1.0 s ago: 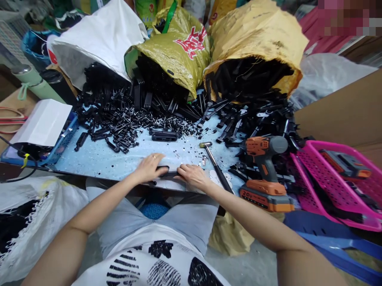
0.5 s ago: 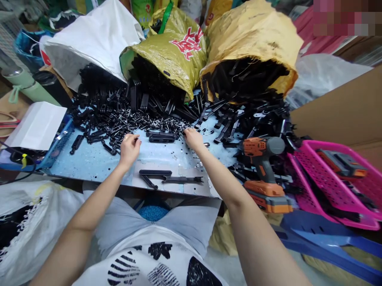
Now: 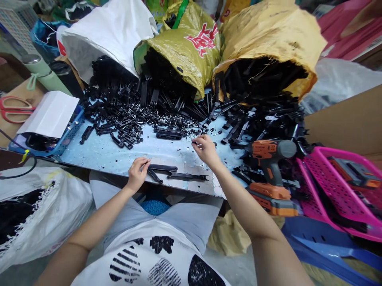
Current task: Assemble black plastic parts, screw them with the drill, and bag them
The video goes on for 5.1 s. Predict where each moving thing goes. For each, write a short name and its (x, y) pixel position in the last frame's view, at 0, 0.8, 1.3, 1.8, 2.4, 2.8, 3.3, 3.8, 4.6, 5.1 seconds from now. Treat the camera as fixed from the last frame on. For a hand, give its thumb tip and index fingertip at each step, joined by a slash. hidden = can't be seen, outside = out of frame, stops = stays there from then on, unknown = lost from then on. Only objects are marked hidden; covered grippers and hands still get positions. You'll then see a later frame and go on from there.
black plastic channel: (162, 168) (165, 169) (171, 175) (167, 158) (163, 143) stops
black plastic channel: hidden hidden hidden hidden (193, 110) (175, 169) (176, 166) (175, 159) (164, 171) (158, 166)
short black plastic lever: hidden hidden hidden hidden hidden (102, 131) (164, 159) hidden hidden hidden
black forked plastic arm: hidden hidden hidden hidden hidden hidden hidden hidden (214, 114) (181, 168)
left hand: (148, 165)/(148, 162) (158, 174)/(162, 166) (174, 171)/(167, 173) unknown
right hand: (193, 144)/(191, 142) (177, 176)/(173, 169) (192, 187)/(199, 183) (175, 169)/(171, 160) (187, 116)/(192, 111) (178, 170)/(180, 156) (177, 155)/(172, 145) (171, 163)/(170, 149) (201, 118)/(206, 123) (187, 170)/(188, 166)

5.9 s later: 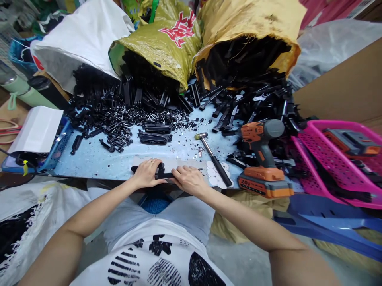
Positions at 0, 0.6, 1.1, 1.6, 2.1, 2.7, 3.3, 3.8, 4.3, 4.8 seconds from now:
black plastic channel: (147, 169) (145, 170) (154, 165) (156, 165) (156, 165) (157, 165) (156, 166) (154, 166) (151, 166) (169, 194)
black forked plastic arm: (169, 176) (166, 172) (173, 172) (183, 171) (183, 171) (183, 171) (174, 173) (183, 173) (183, 173) (183, 210)
left hand: (167, 183)/(162, 164) (164, 177)/(160, 164) (168, 160)/(166, 151) (152, 120)/(152, 120) (139, 161)/(138, 163) (142, 162)/(142, 158) (141, 165)/(142, 155) (149, 174)/(145, 178) (155, 173)/(155, 172) (162, 196)/(161, 193)
right hand: (170, 178)/(175, 174) (168, 173)/(173, 170) (174, 174)/(177, 169) (197, 123)/(196, 119) (192, 129)/(190, 123) (175, 160)/(173, 160) (168, 169)/(167, 166) (142, 169)/(136, 161) (152, 173)/(147, 162) (190, 204)/(192, 201)

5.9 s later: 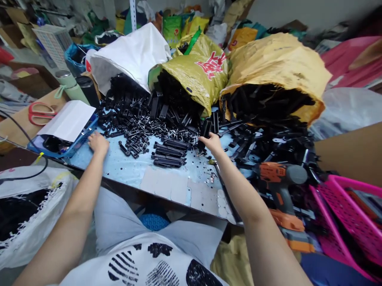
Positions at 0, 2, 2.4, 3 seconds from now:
black plastic channel: (205, 131) (173, 185) (168, 180) (162, 181)
black forked plastic arm: hidden hidden (224, 144) (178, 198)
left hand: (105, 134)/(101, 132) (167, 185)/(179, 182) (167, 183)/(174, 173) (173, 185)/(176, 181)
right hand: (199, 138)/(203, 137) (239, 139)/(250, 138) (228, 138)/(223, 145) (185, 204)/(188, 199)

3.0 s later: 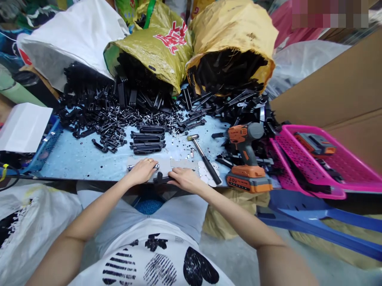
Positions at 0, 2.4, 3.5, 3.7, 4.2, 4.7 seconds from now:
black plastic channel: (142, 168) (148, 165) (142, 169) (143, 169) (150, 167) (156, 171)
short black plastic lever: hidden (143, 173) (137, 177) (137, 178) hidden hidden
black forked plastic arm: (167, 180) (169, 172) (169, 172) (167, 171) (170, 169) (183, 172)
left hand: (156, 169)/(159, 165) (157, 116)/(155, 117) (132, 170)/(132, 163) (131, 170)/(133, 166) (153, 163)/(147, 166) (157, 162)/(149, 166)
right hand: (170, 183)/(172, 178) (191, 120)/(187, 125) (160, 165)/(159, 168) (157, 168)/(157, 169) (165, 172)/(174, 169) (160, 179)/(166, 166)

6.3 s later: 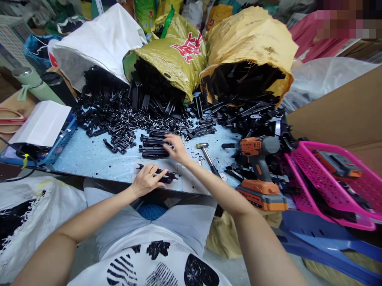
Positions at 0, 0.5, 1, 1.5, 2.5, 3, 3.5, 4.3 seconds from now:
black plastic channel: (158, 172) (151, 162) (151, 162) (151, 162) (151, 162) hidden hidden hidden
black plastic channel: hidden (173, 110) (184, 159) (186, 164) (165, 168) (164, 166) (164, 163) (153, 164)
short black plastic lever: hidden (107, 143) (99, 148) hidden hidden hidden hidden hidden
left hand: (164, 186)/(166, 173) (118, 144)/(109, 145) (103, 149)/(95, 146) (159, 174)/(165, 169) (159, 171)/(162, 158) (157, 163)/(164, 154) (158, 160)/(164, 152) (151, 167)/(159, 163)
right hand: (167, 145)/(165, 141) (174, 114)/(176, 115) (193, 165)/(191, 159) (181, 158)/(188, 151) (163, 175)/(164, 158) (159, 172)/(168, 154) (158, 169)/(164, 153) (197, 141)/(199, 139)

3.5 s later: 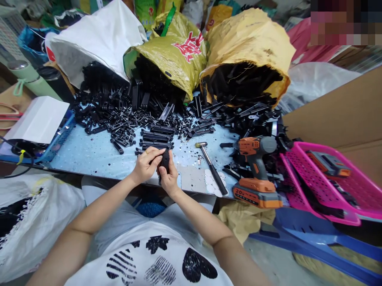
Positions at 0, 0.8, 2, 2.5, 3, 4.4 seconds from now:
small hammer: (211, 166) (211, 166) (211, 166) (208, 161) (184, 178) (206, 160)
black plastic channel: (165, 160) (153, 162) (154, 170) (146, 164) stops
black forked plastic arm: hidden (192, 138) (171, 175) (176, 171) (175, 171) (184, 181)
left hand: (159, 157)/(165, 150) (151, 165)/(158, 161) (162, 175)/(162, 168) (190, 194)/(184, 169) (189, 198)/(184, 171) (190, 148)/(191, 145)
right hand: (158, 167)/(165, 151) (197, 140)/(198, 138) (170, 180)/(174, 176) (201, 165)/(206, 161) (195, 189)/(192, 196) (189, 182)/(193, 180)

